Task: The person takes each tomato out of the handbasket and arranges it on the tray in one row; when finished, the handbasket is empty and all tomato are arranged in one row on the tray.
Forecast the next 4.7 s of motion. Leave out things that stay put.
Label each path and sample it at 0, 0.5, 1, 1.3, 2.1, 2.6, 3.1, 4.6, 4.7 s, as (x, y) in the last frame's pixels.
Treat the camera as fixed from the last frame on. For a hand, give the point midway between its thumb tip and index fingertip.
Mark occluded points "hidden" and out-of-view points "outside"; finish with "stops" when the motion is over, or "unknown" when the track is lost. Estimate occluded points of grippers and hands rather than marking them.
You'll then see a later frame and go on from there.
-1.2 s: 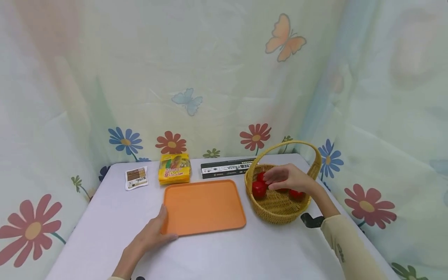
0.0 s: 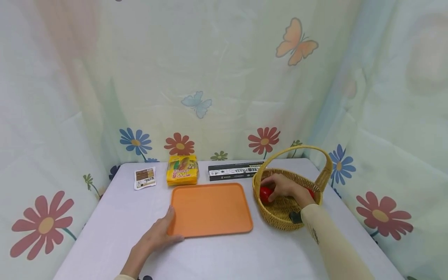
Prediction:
red tomato: (266, 194) (269, 187) (246, 212) (196, 208) (184, 207) stops
right hand: (272, 192) (277, 185) (255, 205) (207, 204) (190, 205) (196, 203) (280, 188) (278, 177) (281, 173)

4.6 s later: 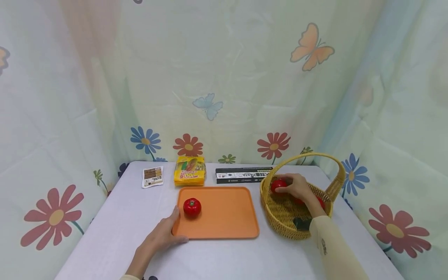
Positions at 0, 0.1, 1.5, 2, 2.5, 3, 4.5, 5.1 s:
red tomato: (279, 186) (280, 183) (213, 208) stops
red tomato: (298, 196) (298, 196) (298, 196) (298, 196) (298, 196) (298, 196) (296, 194) (276, 209)
right hand: (287, 183) (290, 180) (219, 207) (214, 208) (215, 206) (237, 206) (304, 193) (283, 201)

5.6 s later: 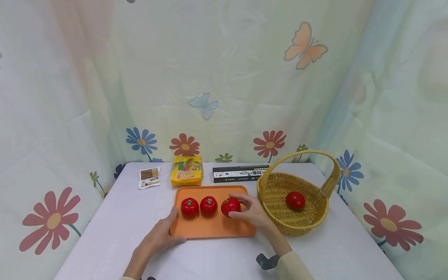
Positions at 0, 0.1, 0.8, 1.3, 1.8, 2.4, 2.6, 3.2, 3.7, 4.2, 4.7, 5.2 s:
red tomato: (295, 201) (295, 201) (295, 201) (295, 201) (295, 201) (295, 201) (295, 201) (297, 203) (298, 205) (287, 216) (242, 219) (243, 212)
right hand: (238, 203) (238, 204) (236, 204) (234, 204) (235, 200) (292, 192) (292, 183) (299, 195) (299, 194) (285, 207) (242, 218) (248, 215)

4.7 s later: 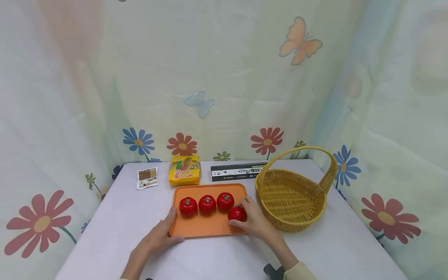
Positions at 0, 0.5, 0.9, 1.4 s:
red tomato: (237, 215) (241, 210) (243, 207) (241, 200)
right hand: (241, 216) (246, 213) (251, 209) (249, 201)

